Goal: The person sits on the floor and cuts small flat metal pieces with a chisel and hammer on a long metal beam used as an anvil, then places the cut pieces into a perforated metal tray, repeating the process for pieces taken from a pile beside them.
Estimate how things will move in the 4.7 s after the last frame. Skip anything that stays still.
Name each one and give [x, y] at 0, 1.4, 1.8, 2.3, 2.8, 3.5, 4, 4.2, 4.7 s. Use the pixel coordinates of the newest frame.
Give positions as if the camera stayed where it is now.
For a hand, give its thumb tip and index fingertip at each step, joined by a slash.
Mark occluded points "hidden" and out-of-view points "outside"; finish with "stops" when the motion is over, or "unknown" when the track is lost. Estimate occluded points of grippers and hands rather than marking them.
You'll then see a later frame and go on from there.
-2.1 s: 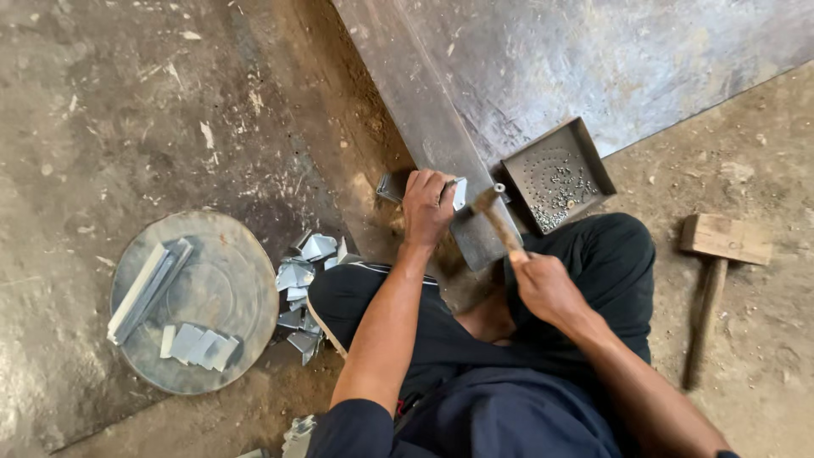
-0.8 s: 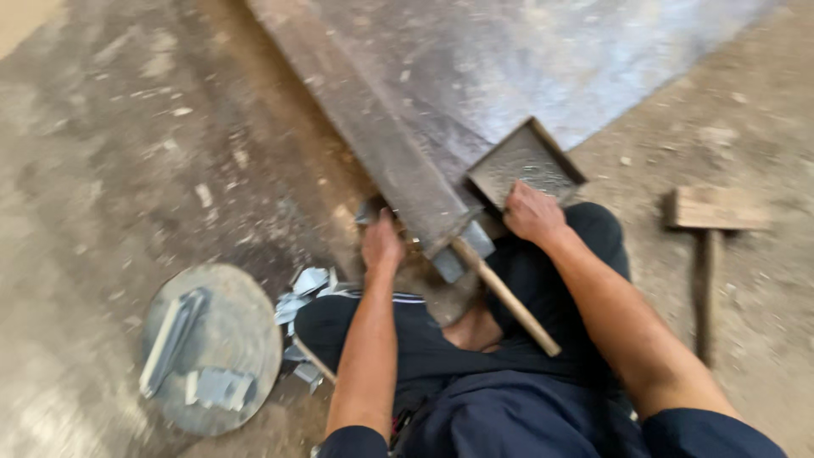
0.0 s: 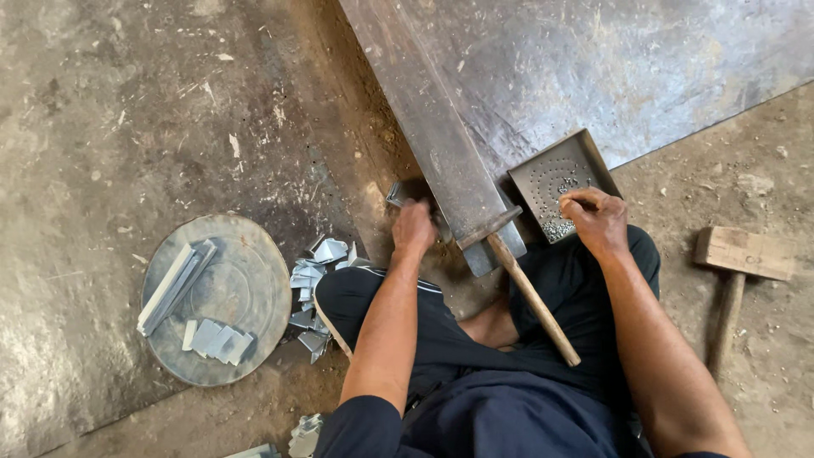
metal hammer with wooden handle: [521, 280] [519, 277] [517, 244] [506, 239] [515, 250] [541, 267] [526, 282] stops
small folded metal piece: hidden [465, 201] [467, 200] [466, 202] [465, 202] [464, 202] [455, 197] [441, 193] [462, 208]
left hand: [426, 218]/[425, 201] [462, 196]/[461, 187] [462, 196]/[463, 187] [461, 197]/[463, 189] [461, 198]/[462, 190] [462, 198]/[463, 190] [450, 189]/[446, 184] [440, 198]/[442, 177] [463, 198]/[454, 195]
right hand: [567, 202]/[563, 199] [518, 302]/[528, 310] [525, 268]/[537, 292] [515, 267]/[530, 289] [517, 271]/[527, 285] [524, 286]/[519, 290] [535, 261]/[541, 262] [562, 210]/[572, 199] [563, 194]/[562, 195]

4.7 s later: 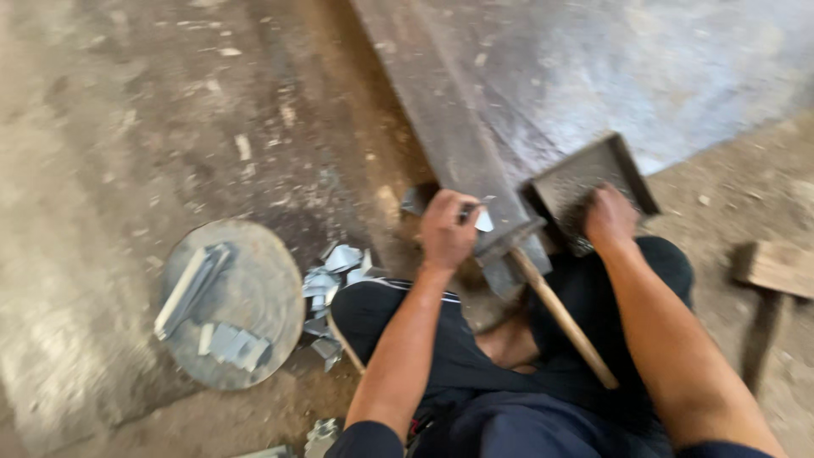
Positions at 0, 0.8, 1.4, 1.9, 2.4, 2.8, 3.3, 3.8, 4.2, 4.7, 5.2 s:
metal hammer with wooden handle: [547, 296] [546, 290] [545, 285] [528, 260] [534, 257] [589, 315] [549, 289] [544, 300] stops
small folded metal piece: [480, 218] [470, 205] [482, 215] [480, 214] [483, 217] [485, 217] [482, 213] [318, 249] hidden hidden hidden
left hand: [480, 207]/[472, 204] [463, 196]/[459, 189] [474, 205]/[470, 197] [476, 207]/[476, 197] [475, 209]/[476, 200] [477, 206]/[477, 202] [472, 202]/[470, 194] [323, 250]/[319, 241] [387, 231]/[361, 193] [429, 216]/[407, 183] [420, 207]/[390, 174]
right hand: [588, 198]/[588, 198] [489, 226]/[493, 224] [542, 316]/[563, 319] [538, 285]/[553, 310] [541, 288]/[546, 308] [564, 325]/[553, 338] [553, 295]/[562, 321] [591, 212]/[585, 208] [587, 206]/[584, 205] [580, 213]/[576, 214] [591, 195]/[588, 189]

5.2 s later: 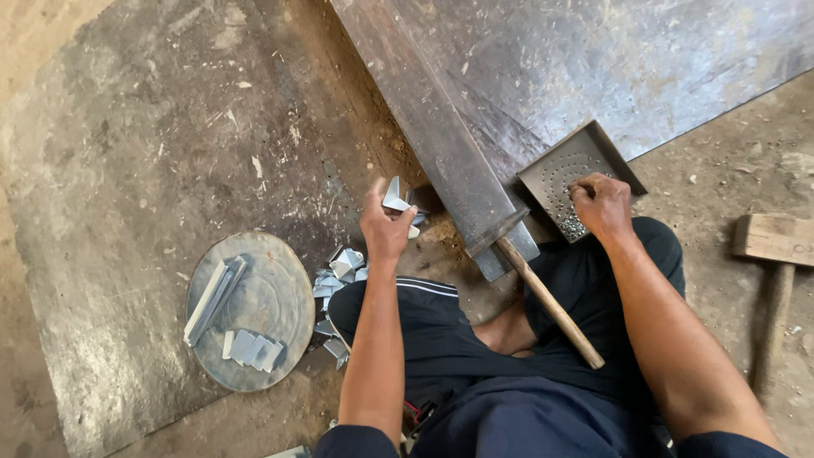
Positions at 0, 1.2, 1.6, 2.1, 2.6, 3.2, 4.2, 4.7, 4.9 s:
metal hammer with wooden handle: [537, 286] [539, 277] [531, 249] [517, 239] [548, 279] [540, 284] stops
square perforated metal tray: [580, 179] [580, 179] [580, 179] [580, 179] [580, 179] [580, 179] [571, 161] stops
small folded metal piece: [396, 197] [474, 208] [476, 209] [473, 207] [478, 210] [475, 208] [475, 211] [445, 212] [458, 211]
left hand: [413, 207]/[384, 178] [467, 198]/[459, 192] [469, 198]/[464, 196] [468, 200]/[464, 201] [471, 200]/[465, 201] [466, 200]/[464, 189] [466, 204]/[465, 193] [447, 206]/[445, 195] [458, 202]/[454, 194]
right hand: [575, 182]/[572, 178] [531, 304]/[552, 304] [534, 267]/[549, 292] [526, 263]/[543, 289] [537, 296]/[528, 302] [586, 201]/[589, 206] [587, 177]/[610, 185] [541, 185]/[540, 187] [551, 170]/[561, 179]

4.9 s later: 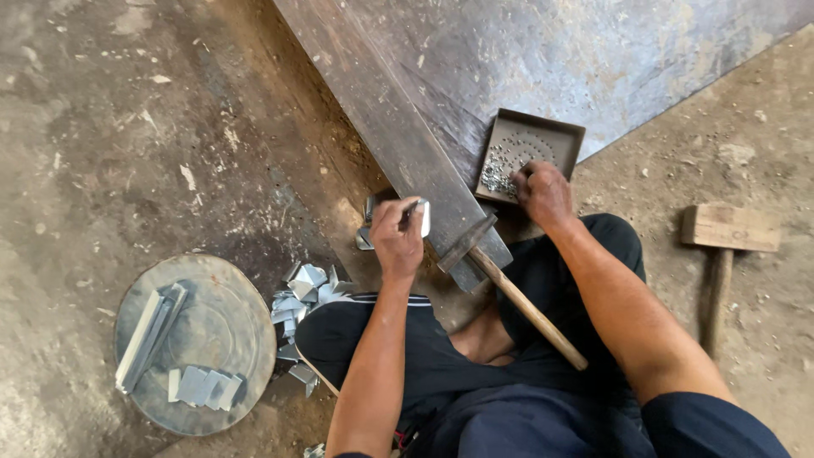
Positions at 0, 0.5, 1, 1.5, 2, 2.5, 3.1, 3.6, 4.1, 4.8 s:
metal hammer with wooden handle: [514, 295] [514, 295] [511, 285] [508, 276] [488, 244] [493, 246] [489, 240] [514, 295] stops
small folded metal piece: [421, 218] [435, 210] [431, 203] [443, 205] [445, 205] [445, 201] [445, 206] [387, 198] [273, 300] hidden
left hand: [420, 208]/[416, 200] [431, 204]/[427, 195] [426, 195]/[426, 188] [437, 197]/[436, 188] [439, 199]/[439, 190] [441, 199]/[441, 191] [439, 199]/[439, 192] [378, 196]/[371, 188] [270, 302]/[263, 289] [348, 225]/[339, 211]
right hand: [510, 170]/[520, 178] [538, 169]/[534, 167] [456, 220]/[460, 223] [510, 302]/[527, 305] [500, 264]/[515, 282] [502, 259]/[504, 293] [505, 266]/[514, 282] [543, 281]/[537, 248] [645, 297]/[639, 231] [516, 183]/[516, 161]

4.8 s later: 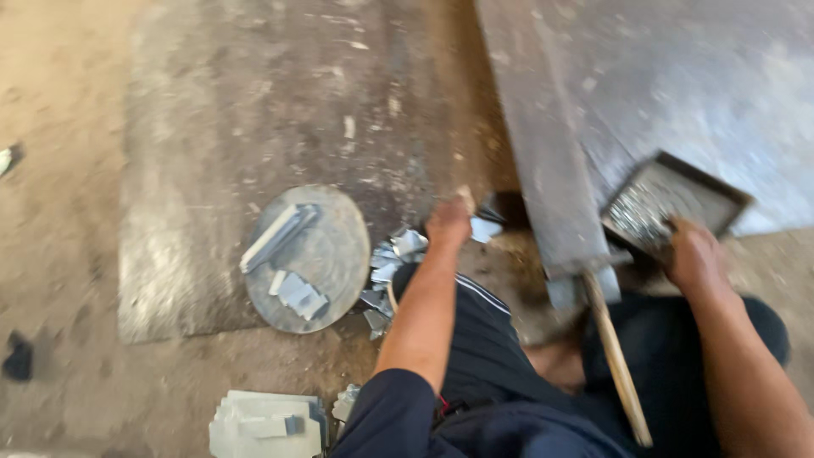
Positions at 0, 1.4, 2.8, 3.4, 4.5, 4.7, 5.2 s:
metal hammer with wooden handle: [609, 341] [609, 341] [623, 286] [612, 279] [629, 340] stops
small folded metal piece: [483, 229] [495, 196] [571, 228] [571, 232] [542, 211] [544, 224] [565, 230]
left hand: [463, 218]/[460, 203] [478, 197]/[481, 177] [562, 218]/[562, 213] [562, 220]/[562, 217] [551, 213]/[552, 195] [557, 216]/[554, 208] [567, 223]/[567, 217]
right hand: [650, 237]/[659, 215] [671, 258]/[674, 251] [625, 309]/[630, 340] [614, 303]/[615, 332] [669, 264]/[675, 251] [670, 247]/[663, 237] [679, 236]/[684, 241]

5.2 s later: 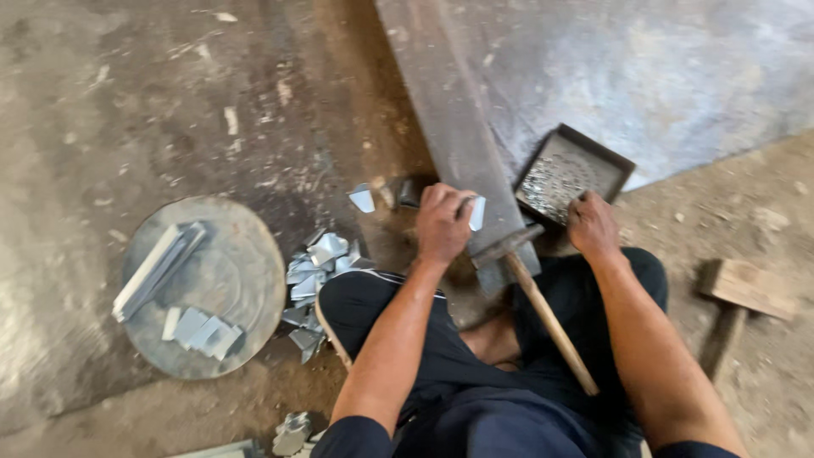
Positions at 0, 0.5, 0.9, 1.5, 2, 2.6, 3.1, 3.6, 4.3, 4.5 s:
metal hammer with wooden handle: [539, 305] [539, 305] [539, 305] [535, 258] [520, 256] [583, 301] [533, 294] [519, 303] stops
small folded metal piece: [474, 212] [473, 204] [479, 207] [485, 210] [485, 207] [485, 211] [452, 190] [294, 260] hidden hidden
small folded metal piece: [362, 198] [362, 198] [362, 198] [362, 198] [362, 198] [362, 198] [362, 198] [362, 198] [362, 198] [358, 170]
left hand: [473, 202]/[473, 196] [470, 196]/[471, 187] [474, 200]/[475, 190] [481, 201]/[483, 193] [481, 201]/[485, 194] [483, 203]/[486, 194] [446, 187]/[446, 172] [295, 253]/[282, 231] [351, 190]/[347, 178] [350, 161]/[340, 159]
right hand: [568, 199]/[571, 202] [503, 227]/[502, 221] [515, 242]/[533, 234] [543, 287]/[548, 313] [528, 281]/[541, 302] [546, 311]/[536, 311] [539, 277]/[548, 280] [545, 205]/[540, 203] [570, 195]/[571, 196] [576, 213]/[575, 207]

